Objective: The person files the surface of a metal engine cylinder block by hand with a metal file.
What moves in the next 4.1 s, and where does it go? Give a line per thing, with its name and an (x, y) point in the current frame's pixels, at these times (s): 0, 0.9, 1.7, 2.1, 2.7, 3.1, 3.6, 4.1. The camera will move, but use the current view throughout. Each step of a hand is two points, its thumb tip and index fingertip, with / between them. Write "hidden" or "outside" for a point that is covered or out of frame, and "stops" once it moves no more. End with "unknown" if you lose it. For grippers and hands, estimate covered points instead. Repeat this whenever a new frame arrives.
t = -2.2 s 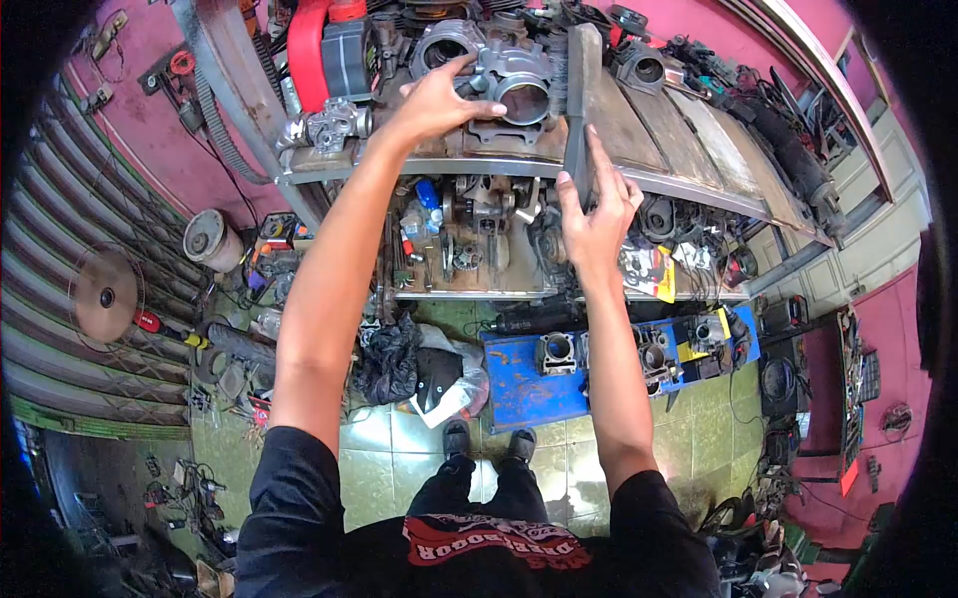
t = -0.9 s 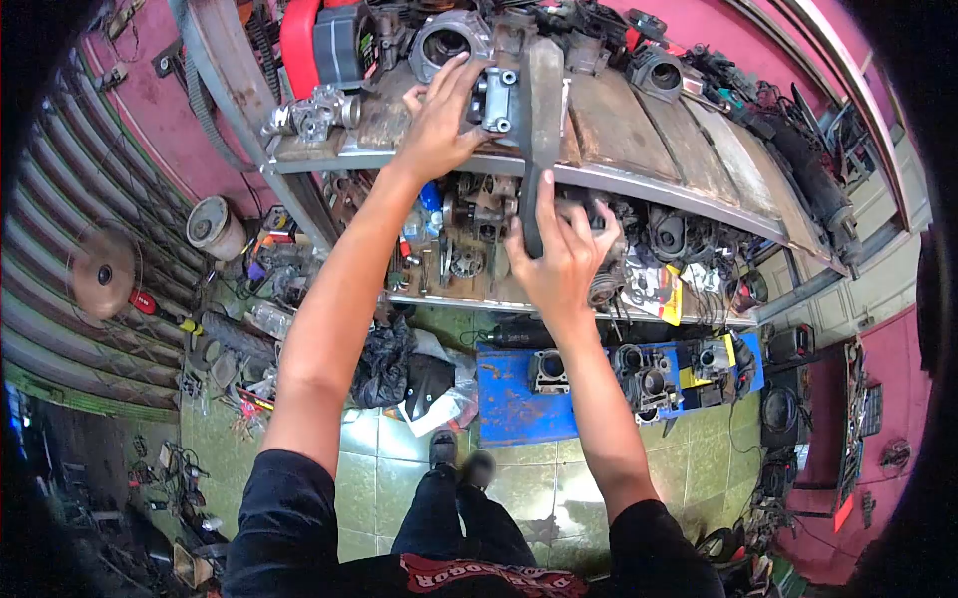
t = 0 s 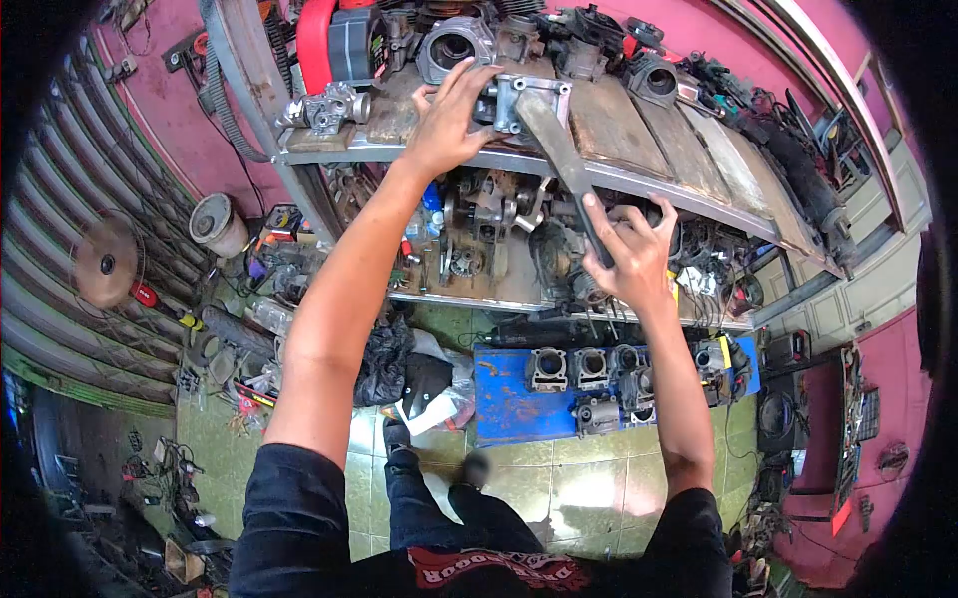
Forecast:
long-handled wire brush: (567, 169) (560, 139) (556, 127) (560, 131) (589, 155) (575, 142) (528, 144) (558, 148)
right hand: (588, 242)/(582, 192) (525, 211)/(563, 163) (530, 200)/(561, 149) (524, 201)/(562, 154) (534, 211)/(590, 178) (542, 210)/(579, 166) (527, 220)/(539, 168) (540, 223)/(563, 171)

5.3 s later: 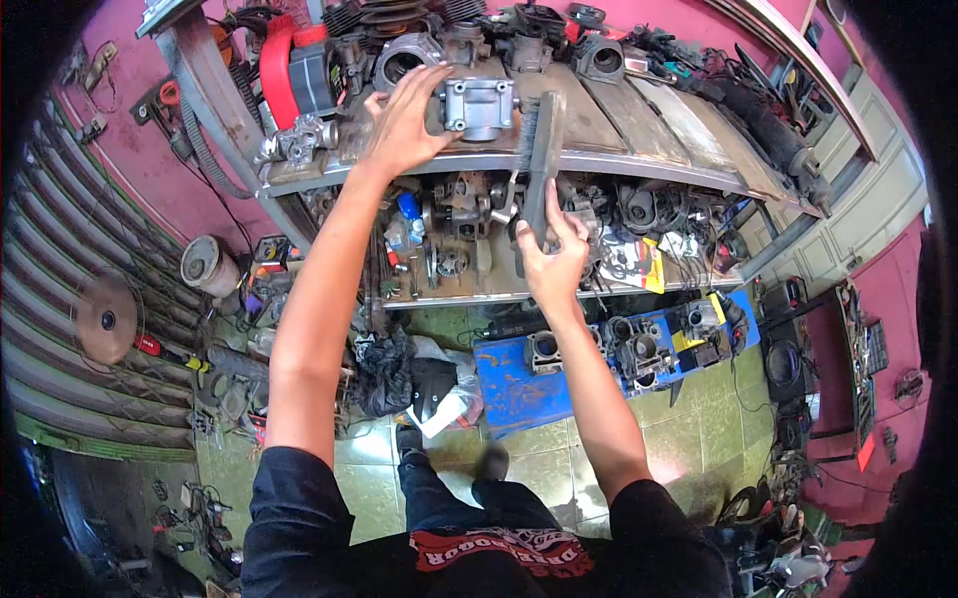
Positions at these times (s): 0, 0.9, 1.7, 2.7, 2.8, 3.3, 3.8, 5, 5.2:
silver engine cylinder block: (477, 109) (477, 108) (479, 85) stops
long-handled wire brush: (542, 169) (523, 146) (529, 145) (484, 103) (482, 151) (473, 164) (477, 133) (495, 114) (494, 98)
right hand: (518, 229)/(548, 181) (504, 213)/(526, 156) (514, 214)/(536, 159) (474, 167)/(489, 115) (471, 219)/(484, 167) (468, 225)/(476, 176) (477, 203)/(484, 148) (483, 181)/(498, 127) (485, 160)/(498, 107)

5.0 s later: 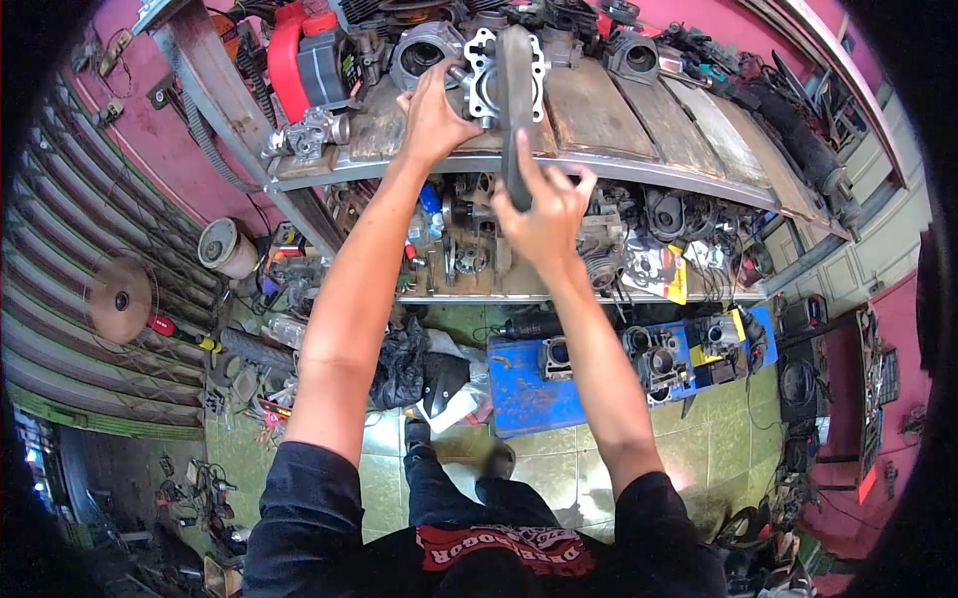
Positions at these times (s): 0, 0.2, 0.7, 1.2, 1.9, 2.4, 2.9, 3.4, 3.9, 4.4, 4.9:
silver engine cylinder block: (501, 81) (507, 81) (503, 83) (486, 93) (488, 84) (493, 80) (496, 83) (495, 82) (487, 79) stops
long-handled wire brush: (516, 115) (515, 97) (507, 119) (495, 129) (497, 129) (504, 149) (501, 176) (508, 121) (534, 92) (530, 147) (523, 113)
left hand: (482, 125)/(458, 61) (479, 124)/(462, 59) (471, 124)/(464, 67) (453, 122)/(445, 86) (462, 124)/(450, 77) (467, 123)/(453, 75) (465, 126)/(454, 73) (465, 127)/(457, 73) (469, 121)/(455, 68) (475, 120)/(454, 70) (475, 122)/(456, 76)
right hand: (500, 187)/(518, 130) (503, 165)/(519, 108) (502, 192)/(510, 135) (489, 209)/(499, 150) (495, 199)/(502, 147) (497, 219)/(504, 167) (497, 241)/(502, 194) (492, 196)/(509, 140) (516, 161)/(535, 105) (506, 212)/(529, 167) (504, 178)/(525, 129)

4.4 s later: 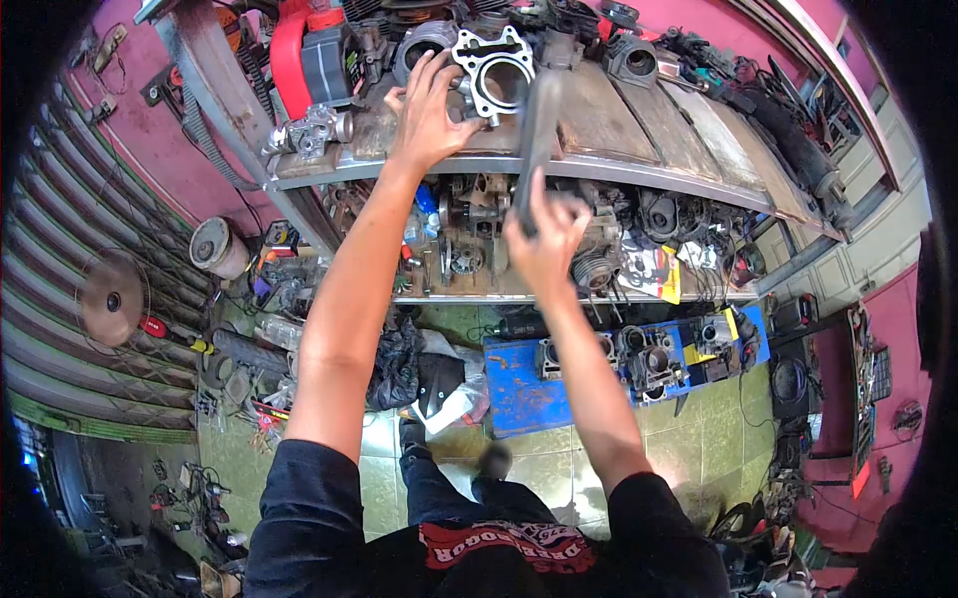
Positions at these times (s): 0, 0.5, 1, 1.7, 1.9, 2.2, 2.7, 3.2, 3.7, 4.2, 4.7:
silver engine cylinder block: (493, 76) (498, 76) (521, 93) (524, 89) (520, 92) (520, 75) (511, 102) (513, 112) (516, 111) (528, 113) (533, 106)
long-handled wire brush: (537, 149) (533, 115) (536, 167) (529, 164) (539, 166) (559, 180) (562, 213) (536, 159) (535, 176) (518, 136) (525, 162)
left hand: (481, 121)/(462, 71) (481, 122)/(465, 76) (469, 119)/(484, 79) (519, 55)/(489, 36) (517, 66)/(484, 44) (515, 91)/(491, 34) (501, 138)/(471, 67) (487, 142)/(477, 83) (494, 140)/(482, 75) (514, 140)/(496, 75) (509, 136)/(493, 74)
right hand: (512, 214)/(536, 169) (512, 180)/(535, 131) (518, 232)/(539, 181) (516, 230)/(535, 178) (524, 235)/(543, 183) (540, 249)/(565, 198) (533, 285)/(564, 239) (514, 227)/(535, 175) (519, 248)/(535, 193) (509, 221)/(519, 155) (522, 245)/(526, 186)

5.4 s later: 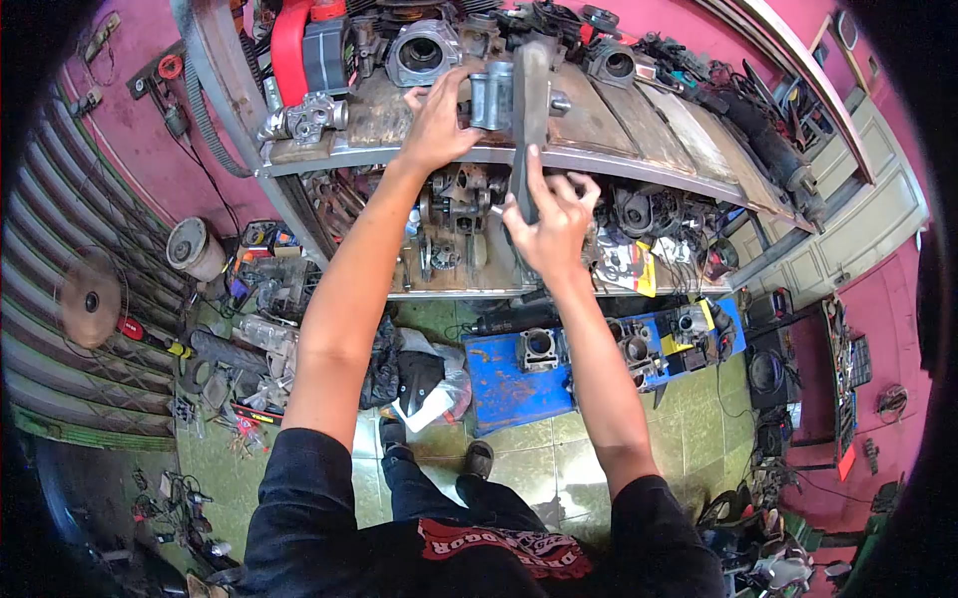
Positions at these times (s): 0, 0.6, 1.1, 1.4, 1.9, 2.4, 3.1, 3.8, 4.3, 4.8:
silver engine cylinder block: (510, 99) (518, 119) stops
long-handled wire brush: (528, 130) (534, 170) (538, 166) (524, 204) (525, 198) (539, 161) (576, 172) (554, 194) (526, 188) (530, 162)
left hand: (479, 129)/(478, 71) (481, 145)/(494, 94) stops
right hand: (512, 206)/(529, 151) (515, 237)/(536, 188) (519, 229)/(540, 184) (510, 262)/(523, 221) (508, 256)/(522, 219) (516, 222)/(535, 183) (539, 226)/(576, 188) (515, 247)/(550, 210) (512, 248)/(522, 207) (511, 225)/(530, 182)

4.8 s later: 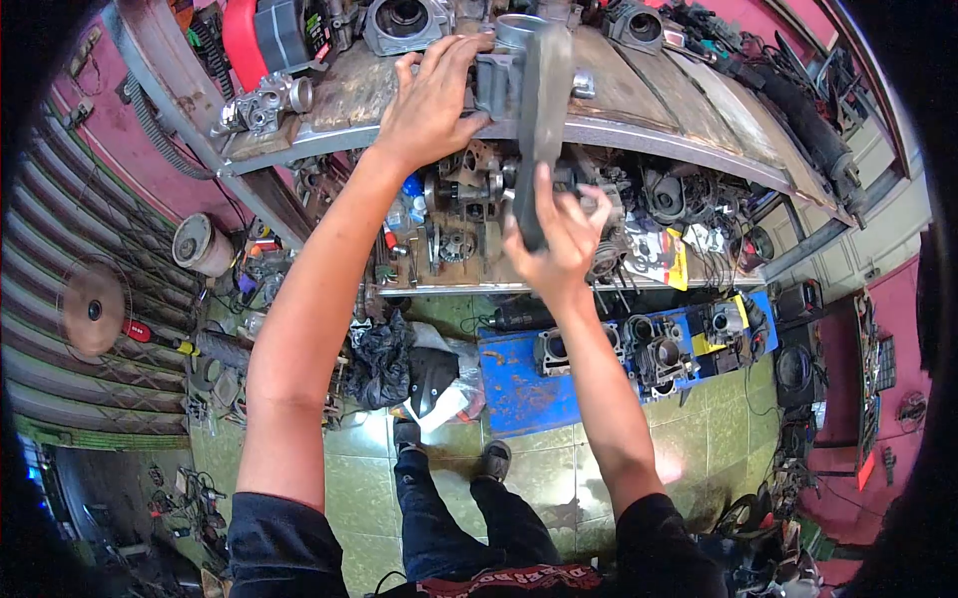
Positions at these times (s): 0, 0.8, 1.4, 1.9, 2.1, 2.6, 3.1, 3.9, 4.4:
silver engine cylinder block: (521, 72) (520, 73) (523, 72) (523, 73) (523, 69) (524, 70) (515, 30) (506, 36) (515, 33)
long-handled wire brush: (540, 135) (548, 122) (574, 176) (572, 199) (599, 178) (596, 135) (577, 94) (539, 115) (520, 79)
left hand: (484, 114)/(487, 40) (483, 113)/(486, 40) (484, 114)/(486, 41) (486, 114)/(486, 38) (500, 111)/(489, 44) (518, 97)/(492, 59) (493, 87)/(485, 46) (496, 81)/(461, 34) (492, 91)/(462, 34)
right hand: (518, 219)/(542, 163) (535, 207)/(551, 150) (527, 248)/(568, 201) (526, 260)/(572, 212) (557, 252)/(604, 196) (559, 223)/(604, 152) (551, 185)/(583, 109) (519, 199)/(541, 127) (515, 177)/(525, 94)

